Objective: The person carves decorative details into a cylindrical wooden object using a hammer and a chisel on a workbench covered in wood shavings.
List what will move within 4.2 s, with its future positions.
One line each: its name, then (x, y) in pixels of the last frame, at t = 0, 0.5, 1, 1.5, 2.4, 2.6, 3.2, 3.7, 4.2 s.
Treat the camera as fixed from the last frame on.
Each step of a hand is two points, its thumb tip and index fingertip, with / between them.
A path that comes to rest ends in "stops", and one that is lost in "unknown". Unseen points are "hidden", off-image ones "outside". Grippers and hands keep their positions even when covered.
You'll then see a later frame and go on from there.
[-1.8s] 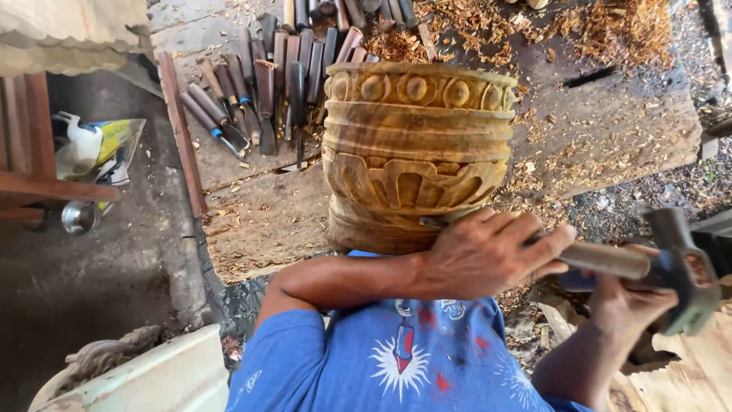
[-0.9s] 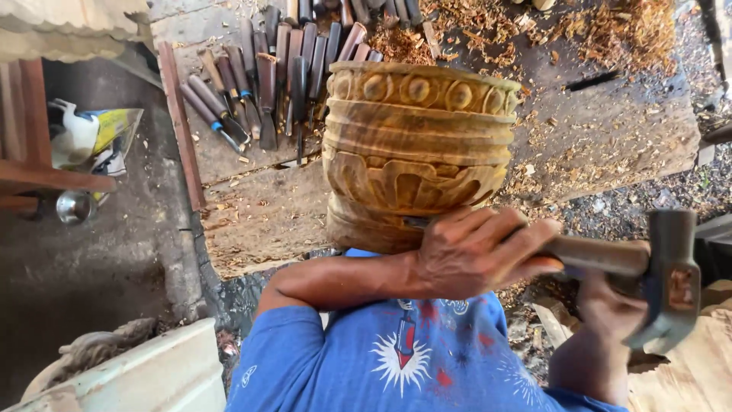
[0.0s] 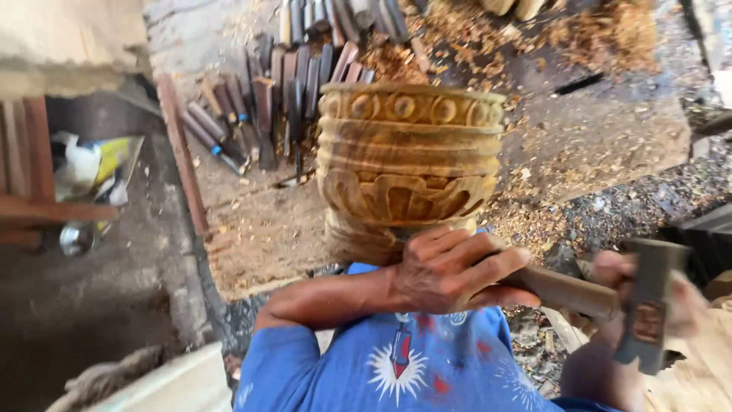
claw hammer: (643, 304) (579, 277) (542, 204) (543, 202) (660, 285) (627, 286) (687, 298) (628, 294) (634, 284)
chisel with dark brown handle: (532, 280) (491, 281) (364, 275) (513, 309) (544, 260) (533, 261) (554, 261) (543, 260) (547, 271)
left hand: (535, 301)/(528, 250) (500, 303)/(487, 256) (394, 291)/(379, 228) (489, 318)/(503, 296) (533, 281)/(541, 236) (531, 292)/(537, 244) (539, 284)/(543, 240) (537, 290)/(536, 241) (550, 290)/(550, 251)
right hand: (606, 266)/(619, 274) (550, 250)/(568, 248) (509, 208)/(518, 210) (506, 207)/(515, 211) (646, 259)/(642, 256) (626, 266)/(626, 261) (639, 262)/(657, 266) (612, 263)/(630, 266) (577, 260)/(595, 262)

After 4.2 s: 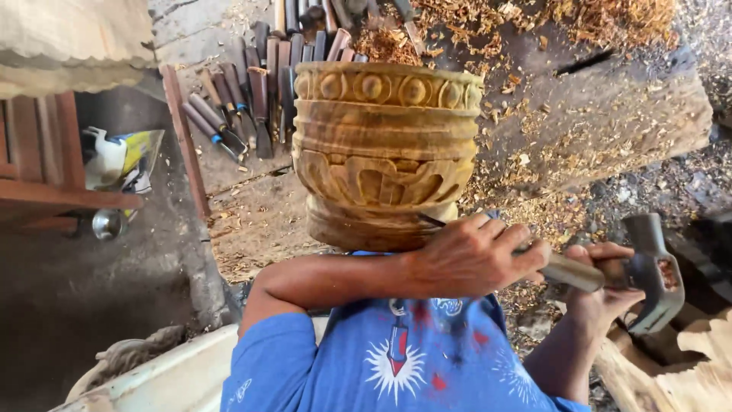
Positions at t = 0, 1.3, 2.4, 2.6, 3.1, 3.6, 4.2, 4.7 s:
carved cylindrical wooden pot: (385, 154) (385, 154) (412, 144) (405, 132) (410, 141) stops
claw hammer: (640, 272) (580, 227) (525, 120) (517, 115) (530, 142) (547, 149) (565, 162) (563, 192)
chisel with dark brown handle: (538, 261) (553, 322) hidden hidden (324, 102) (296, 115) (289, 95) (307, 106)
chisel with light brown handle: (271, 71) (271, 71) (271, 71) (271, 71) (271, 71) (271, 71) (271, 71) (250, 119)
left hand: (541, 281)/(540, 240) (558, 344)/(556, 291) (337, 114)/(343, 110) (343, 114)/(344, 109) (328, 113)/(335, 114) (311, 127)/(296, 119) (297, 109)/(276, 99) (254, 109)/(253, 106)
right hand: (580, 248)/(599, 250) (533, 221)/(542, 219) (479, 135)/(467, 131) (474, 131)/(467, 121) (495, 147)/(495, 144) (526, 149)/(551, 136) (523, 145)/(556, 133) (527, 137)/(543, 143)

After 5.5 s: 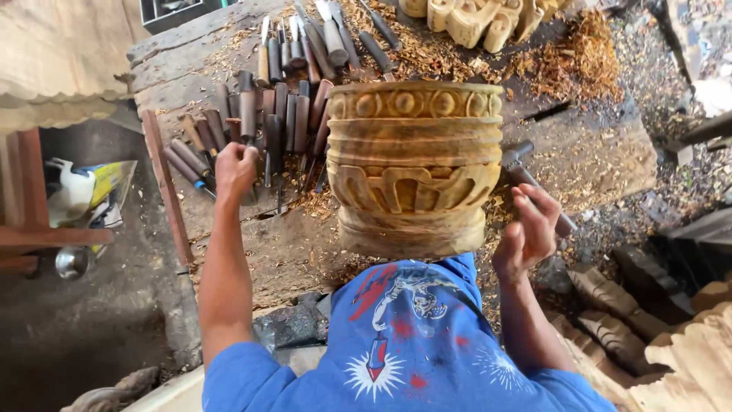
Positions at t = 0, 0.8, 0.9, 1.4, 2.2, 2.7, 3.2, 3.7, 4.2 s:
claw hammer: (528, 180) (528, 180) (525, 189) (602, 222) (636, 257) (681, 245) (661, 254) (704, 256) (686, 248)
chisel with light brown handle: (248, 128) (504, 321) (566, 348) (586, 259) (620, 243) (623, 233) (634, 246) (629, 242) (655, 253)
left hand: (252, 147)/(248, 151) (442, 298)/(437, 260) (510, 323)/(527, 298) (565, 262)/(561, 230) (581, 253)/(568, 215) (585, 245)/(575, 201) (592, 257)/(582, 211) (595, 245)/(590, 203) (597, 251)/(582, 205)
right hand: (514, 227)/(517, 198) (512, 199)/(528, 185) (515, 205)/(541, 187) (564, 235)/(566, 234) (571, 252)/(582, 239) (592, 232)/(613, 221) (595, 244)/(629, 230) (633, 239)/(665, 237) (628, 233)/(658, 221)

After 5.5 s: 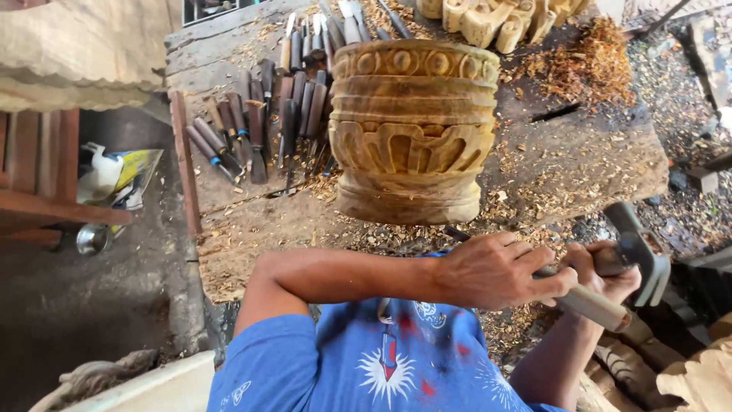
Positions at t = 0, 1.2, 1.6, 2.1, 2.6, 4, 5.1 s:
claw hammer: (627, 256) (675, 260) (664, 249) (722, 264) (663, 278) (599, 253) (622, 272)
chisel with light brown handle: (555, 287) (579, 219) (574, 206) (579, 211) (557, 223) (564, 212) (551, 223)
left hand: (545, 287)/(567, 275) (582, 244)/(585, 194) (582, 233)/(580, 185) (583, 240)/(585, 190) (565, 251)/(571, 199) (568, 237)/(587, 196) (557, 250)/(573, 205)
right hand: (577, 243)/(586, 250) (615, 250)/(629, 244) (614, 239)/(629, 234) (663, 245)/(696, 249) (656, 249)/(692, 248) (562, 240)/(573, 234) (593, 251)/(622, 244)

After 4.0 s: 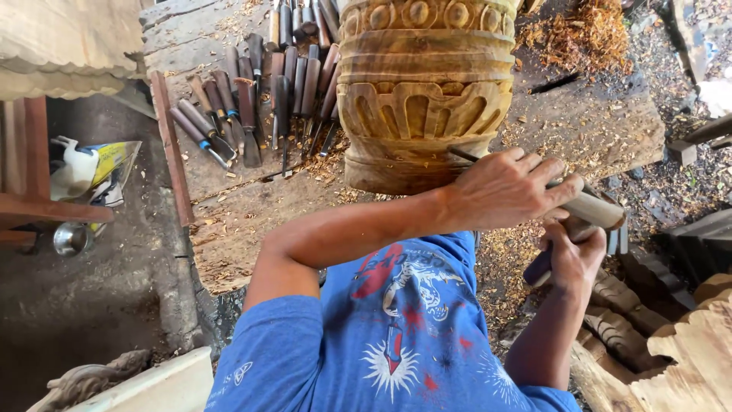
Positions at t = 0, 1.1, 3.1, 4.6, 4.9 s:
claw hammer: (586, 233) (610, 251) (592, 267) (652, 295) (642, 302)
chisel with light brown handle: (555, 195) (545, 206) (532, 220) (524, 229) (522, 238)
left hand: (560, 219)/(578, 177) (551, 233)/(566, 187) (528, 237)/(555, 208) (518, 239)/(546, 222) (521, 241)/(548, 227)
right hand: (550, 222)/(560, 216) (582, 231)/(609, 223) (589, 251)/(593, 248) (613, 266)/(622, 259) (646, 294)/(645, 284)

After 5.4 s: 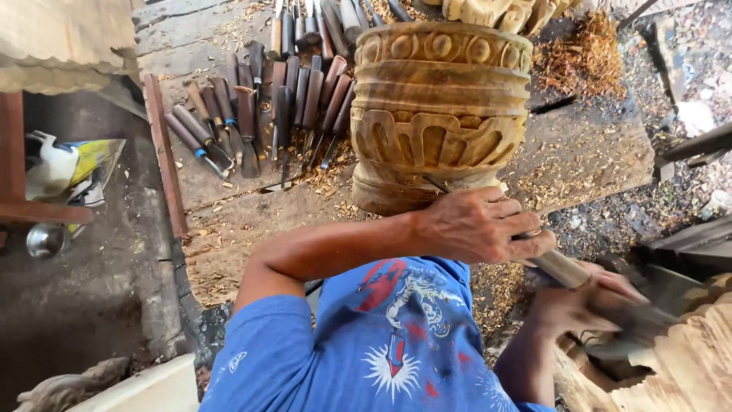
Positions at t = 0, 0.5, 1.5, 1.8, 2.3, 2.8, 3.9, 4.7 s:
claw hammer: (631, 316) (648, 319) (671, 335) (586, 306) (654, 343) (650, 346) (633, 352) (632, 344)
chisel with light brown handle: (526, 245) (515, 243) (508, 251) (509, 250) (510, 252) (501, 263) (505, 268) (501, 273)
left hand: (523, 247)/(550, 235) (515, 247)/(542, 238) (513, 262)/(537, 246) (514, 270)/(543, 248) (514, 256)/(542, 245) (502, 267)/(526, 252) (506, 271)/(535, 259) (506, 280)/(535, 272)
right hand: (612, 274)/(631, 287) (606, 276)/(626, 284) (657, 300)/(657, 302) (601, 298)/(622, 295) (634, 298)/(651, 298) (610, 286)/(626, 300) (620, 305)/(625, 308) (613, 311)/(635, 322)

